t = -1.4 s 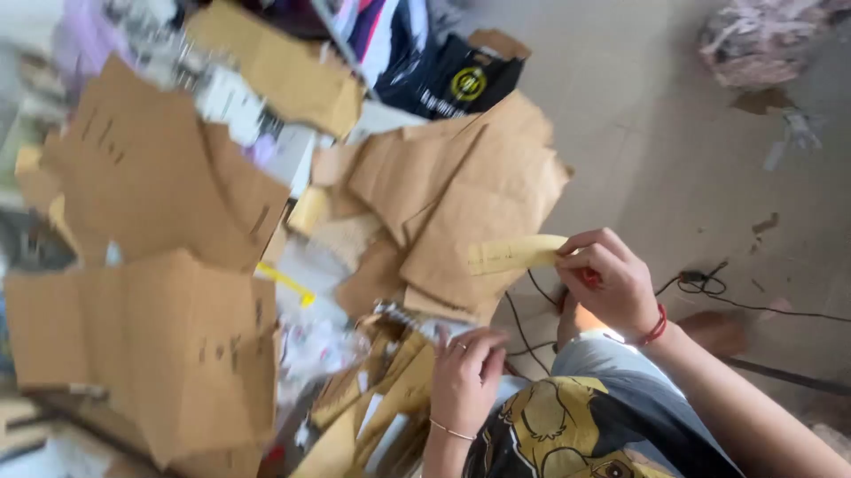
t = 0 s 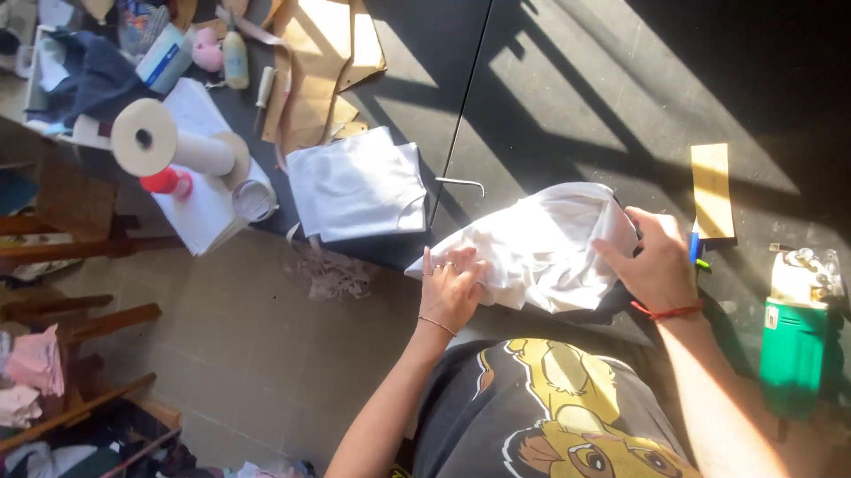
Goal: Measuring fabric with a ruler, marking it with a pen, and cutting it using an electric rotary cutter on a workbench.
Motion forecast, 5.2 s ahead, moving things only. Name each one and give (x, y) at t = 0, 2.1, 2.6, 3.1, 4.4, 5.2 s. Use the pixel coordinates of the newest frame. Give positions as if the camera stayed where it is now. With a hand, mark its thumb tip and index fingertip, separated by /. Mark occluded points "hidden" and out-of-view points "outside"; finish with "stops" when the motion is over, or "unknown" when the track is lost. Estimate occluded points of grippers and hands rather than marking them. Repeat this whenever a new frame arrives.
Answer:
large white fabric sheet: (539, 250) (636, 193) (557, 140) (535, 149) outside (543, 141)
left hand: (478, 287)/(483, 269) (519, 192)/(540, 192) (493, 82)/(475, 77) (467, 132)/(462, 95) outside (441, 251)/(422, 251)
right hand: (602, 246)/(635, 216) (738, 128)/(697, 120) unknown

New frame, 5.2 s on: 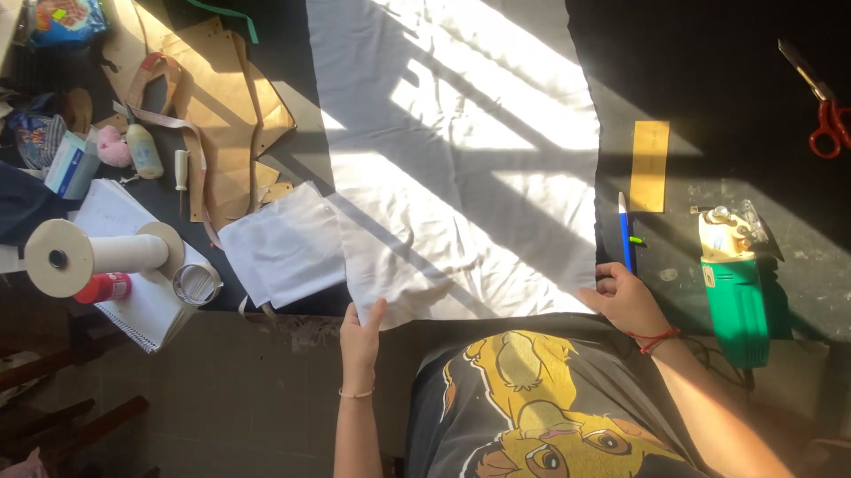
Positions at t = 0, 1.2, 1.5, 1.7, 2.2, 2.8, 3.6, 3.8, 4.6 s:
large white fabric sheet: (459, 159) (453, 145) (449, 146) (447, 142) (445, 135) (453, 147) (428, 138) stops
left hand: (386, 293)/(371, 294) (347, 277)/(347, 259) (355, 254)/(351, 234) (334, 255)/(337, 237) (341, 204)/(335, 186) (425, 267)/(410, 256) (443, 190)/(441, 182) (436, 190)/(439, 184) (440, 178)/(456, 159)
right hand: (579, 294)/(597, 275) (583, 251)/(585, 233) (568, 195)/(572, 191) (580, 183)/(584, 184) (573, 154)/(576, 154) (582, 248)/(582, 237) (481, 189)/(474, 189) (485, 184)/(474, 183) (501, 150)/(499, 150)

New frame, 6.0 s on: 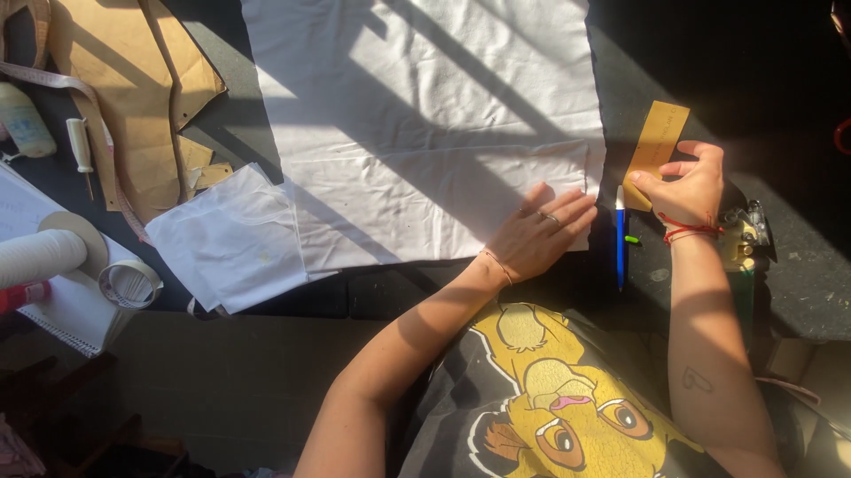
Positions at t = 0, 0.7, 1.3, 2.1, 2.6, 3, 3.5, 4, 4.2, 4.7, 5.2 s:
yellow cardboard ruler template: (656, 153) (633, 171) (557, 205) (561, 203) (560, 199) (559, 197) (562, 206) (562, 201) (564, 202) (559, 200) (556, 190)
blue pen with white end: (620, 239) (620, 239) (620, 239) (620, 239) (620, 239) (620, 239) (617, 155) (647, 157) (635, 184) (602, 274) (579, 193)
left hand: (568, 229)/(595, 211) (545, 270)/(562, 267) (532, 240)/(542, 215) (545, 251)/(555, 211) (557, 240)/(571, 198) (557, 236)/(568, 193) (561, 209)/(564, 195) (557, 215)/(564, 194) (562, 201)/(563, 200) (561, 204)/(562, 203) (565, 298)/(567, 259)
right hand: (638, 175)/(682, 148) (643, 181)/(663, 180) (570, 207)/(579, 200) (577, 207)/(586, 199) (572, 208)/(581, 202) (605, 262)/(617, 274) (576, 155)/(583, 151) (602, 155)/(606, 155) (604, 169)/(609, 163) (580, 254)/(586, 251) (555, 212)/(555, 212)

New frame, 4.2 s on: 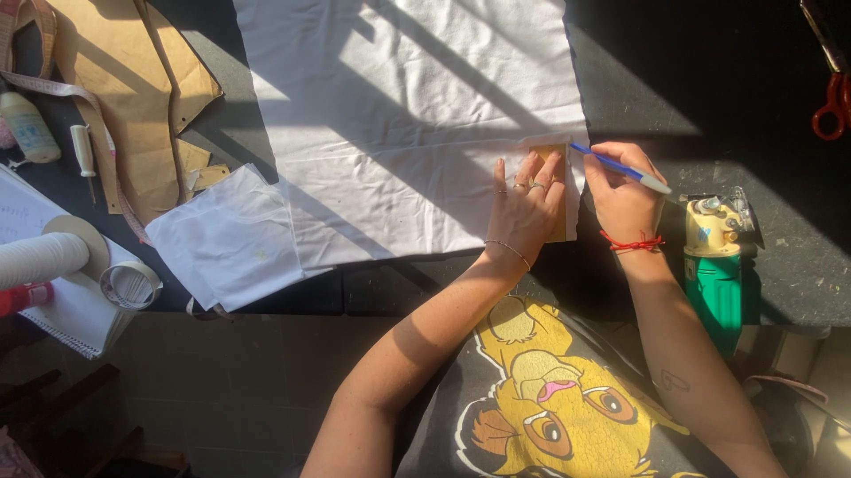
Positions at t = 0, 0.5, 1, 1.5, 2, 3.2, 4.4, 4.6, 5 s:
yellow cardboard ruler template: (555, 193) (550, 191) (548, 181) (549, 188) (550, 187) (461, 140) (445, 147) stops
blue pen with white end: (620, 167) (592, 257) (566, 180) (540, 167) (616, 194) (587, 206) stops
green electric rotary cutter: (714, 270) (714, 270) (714, 270) (714, 270) (714, 270) (612, 350) (496, 302) (489, 294) (481, 270)
left hand: (552, 190)/(553, 189) (551, 192)/(552, 191) (559, 287)/(560, 249) (556, 275)/(563, 242) (538, 284)/(556, 239) (441, 224)/(459, 201) (497, 258)/(512, 242) stops
right hand: (590, 155)/(595, 149) (570, 238)/(576, 235) (544, 198)/(545, 199) (528, 188)/(535, 189) (596, 212)/(617, 232) (604, 345)/(611, 305) (511, 287)/(554, 278) (510, 275)/(554, 270) (512, 250)/(549, 251)

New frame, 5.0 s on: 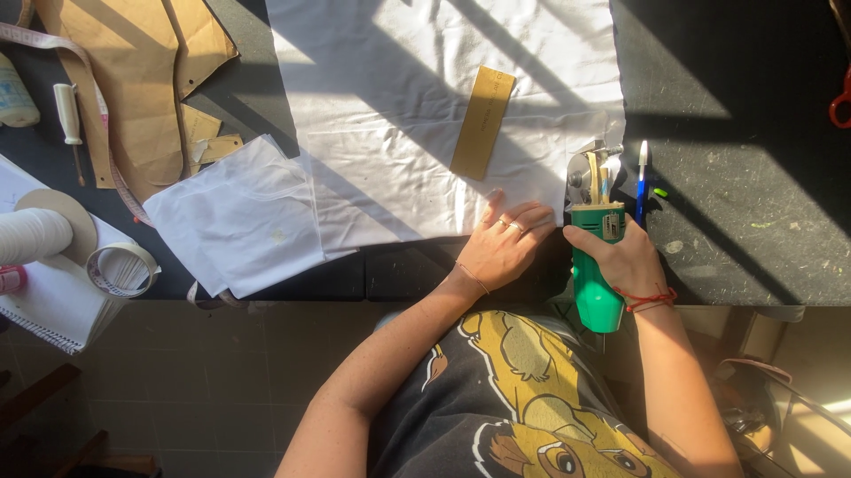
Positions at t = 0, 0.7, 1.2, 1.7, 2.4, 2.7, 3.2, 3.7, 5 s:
green electric rotary cutter: (597, 236) (601, 203) (604, 203) (644, 334) (646, 287) (644, 284) (644, 267) (646, 251) (645, 257)
left hand: (536, 239)/(555, 221) (537, 240)/(556, 221) (522, 233)/(535, 221) (542, 234)/(553, 228) (573, 234)/(597, 224) stops
right hand: (562, 229)/(594, 231) (557, 192)/(588, 195) (565, 210)/(596, 199) (623, 337)/(620, 306) (611, 280)/(642, 265) (611, 276)/(640, 264) (608, 264)/(638, 257) (603, 247)/(636, 236) (605, 252)/(637, 245)

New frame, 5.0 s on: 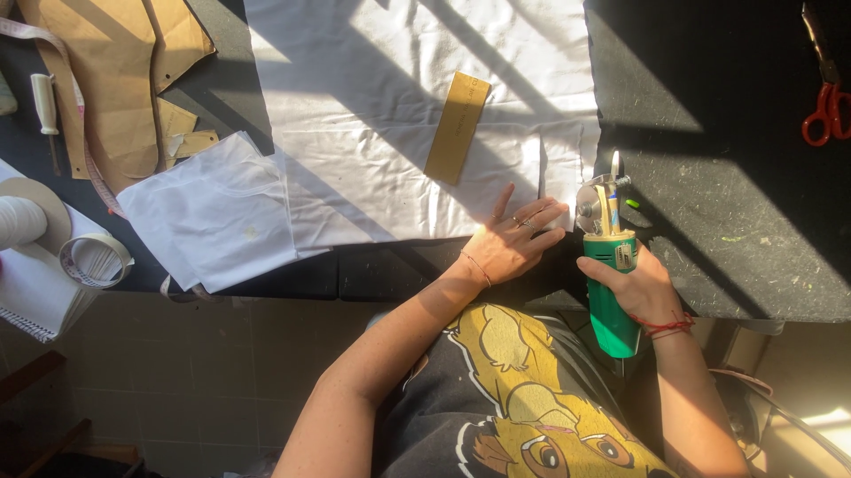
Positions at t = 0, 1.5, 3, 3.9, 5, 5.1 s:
green electric rotary cutter: (610, 266) (609, 202) (613, 122) (702, 234) (732, 286) (732, 286)
small white fabric strip: hidden hidden hidden (543, 243) (504, 278) (504, 280)
left hand: (539, 241)/(560, 233) (538, 240)/(561, 233) (539, 241)/(560, 230) (486, 279)/(483, 294) (474, 294)/(469, 274) (473, 291)/(466, 267)
right hand: (570, 259)/(604, 253) (564, 193)/(599, 191) (644, 153)/(626, 120) (683, 274)/(706, 244) (532, 270)/(536, 250) (536, 280)/(542, 266)

